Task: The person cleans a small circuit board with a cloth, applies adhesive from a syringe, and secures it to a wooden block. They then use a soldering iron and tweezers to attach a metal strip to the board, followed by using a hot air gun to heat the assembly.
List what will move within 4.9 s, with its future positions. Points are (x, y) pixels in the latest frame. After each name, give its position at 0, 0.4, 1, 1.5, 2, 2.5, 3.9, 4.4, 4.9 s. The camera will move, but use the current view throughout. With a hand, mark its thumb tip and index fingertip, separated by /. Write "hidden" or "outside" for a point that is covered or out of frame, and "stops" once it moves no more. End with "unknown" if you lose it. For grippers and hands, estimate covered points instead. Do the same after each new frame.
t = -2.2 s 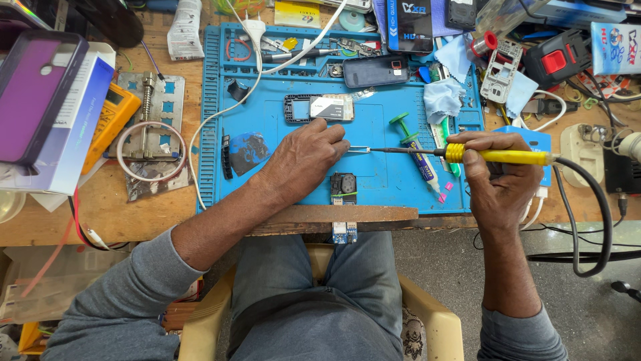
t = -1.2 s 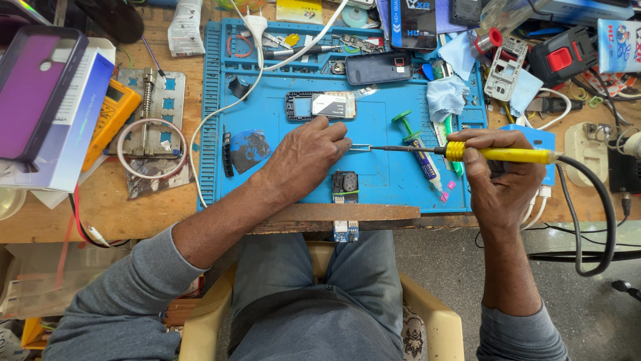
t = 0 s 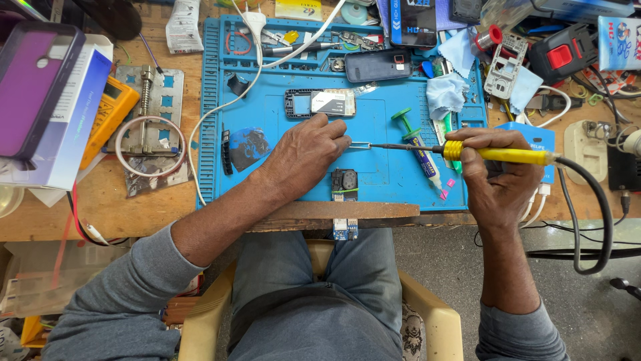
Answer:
yellow-handled soldering iron: (461, 151) (461, 152) (464, 153) (462, 153) (462, 153) (463, 152) (601, 190) outside hidden
metal tweezers: (356, 145) (356, 146) (356, 145) (356, 146) (356, 145) (356, 145) (354, 145) (331, 111) hidden
left hand: (333, 148)/(344, 143) (332, 148)/(341, 145) (331, 148)/(342, 144) (334, 148)/(342, 144) (332, 148)/(342, 144) (332, 148)/(343, 143) (326, 151)/(333, 149) (328, 121)/(335, 109) (328, 96)/(336, 81)
right hand: (466, 147)/(472, 147) (467, 149)/(474, 149) (470, 149)/(476, 149) (467, 150)/(475, 149) (467, 150)/(473, 149) (467, 148)/(473, 148) (633, 200)/(637, 195) outside (539, 177)/(624, 179)

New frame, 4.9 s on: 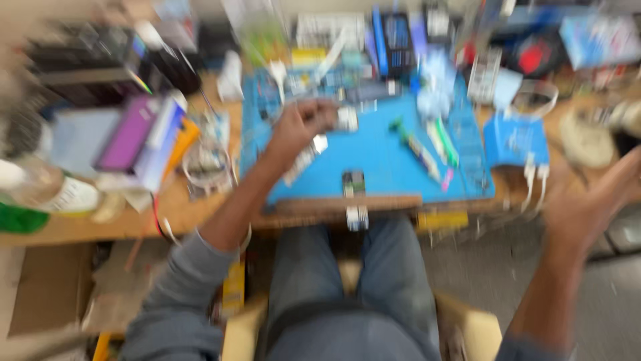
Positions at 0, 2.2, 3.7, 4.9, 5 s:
left hand: (335, 116)/(341, 105) (276, 213)/(273, 191) (370, 248)/(363, 241) (378, 240)/(372, 238) (378, 239)/(372, 239)
right hand: (539, 162)/(619, 150) outside (368, 271)/(373, 257) (361, 278)/(366, 268) (361, 278)/(367, 267)

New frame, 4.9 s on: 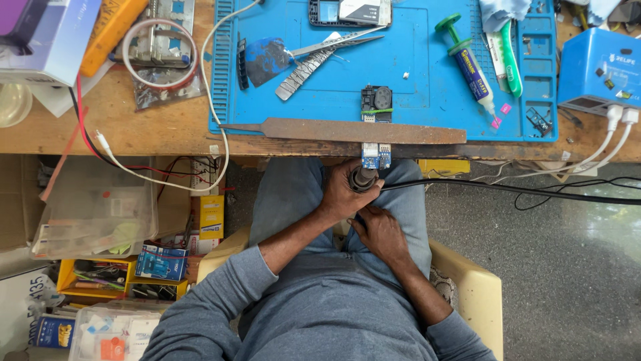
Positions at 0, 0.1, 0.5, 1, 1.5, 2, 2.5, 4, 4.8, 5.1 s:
metal tweezers: (335, 43) (335, 43) (335, 43) (335, 43) (335, 43) (335, 43) (373, 5) (417, 72) (431, 82) (452, 48)
right hand: (352, 223)/(359, 213) (352, 223)/(359, 212) (352, 223)/(358, 213) (351, 223)/(358, 212) (350, 224)/(358, 220) (363, 42)/(348, 30) (390, 30)/outside (422, 87)/(424, 80) (418, 93)/(423, 83) (451, 65)/(449, 53)

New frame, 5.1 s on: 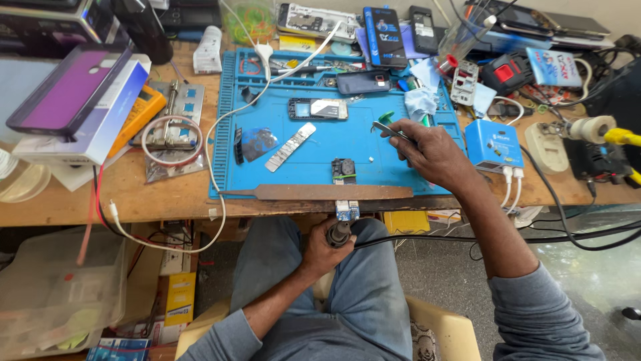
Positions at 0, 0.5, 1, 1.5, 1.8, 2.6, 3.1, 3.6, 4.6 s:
metal tweezers: (393, 132) hidden hidden hidden hidden hidden hidden hidden (473, 155)
syringe with green plunger: (403, 148) (403, 148) (403, 148) (403, 148) (403, 148) (403, 148) (403, 148) (398, 135) (405, 138)
right hand: (394, 144)/(392, 136) (402, 127)/(406, 125) (404, 126)/(404, 128) (396, 129)/(384, 121) (384, 123)/(384, 122) (391, 113)/(394, 115) (444, 76)/(424, 91) (386, 155)/(388, 150) (505, 128)/(453, 144)

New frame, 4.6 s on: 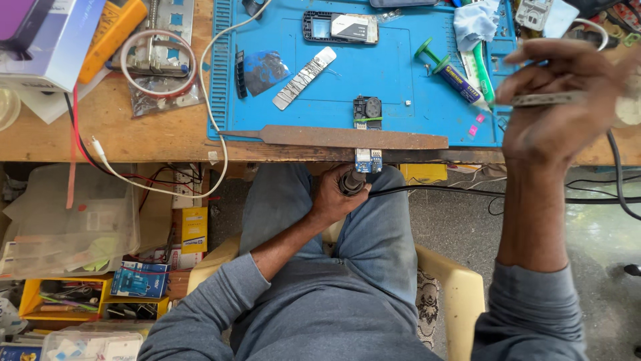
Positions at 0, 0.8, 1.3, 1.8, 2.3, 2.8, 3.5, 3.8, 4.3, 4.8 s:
metal tweezers: (541, 99) (465, 90) (463, 90) (463, 90) (477, 94) (486, 94) stops
right hand: (591, 62)/(507, 82) (439, 96)/(437, 87) (439, 95)/(436, 89) (438, 95)/(437, 89) (452, 93)/(454, 88) (457, 91)/(464, 88) stops

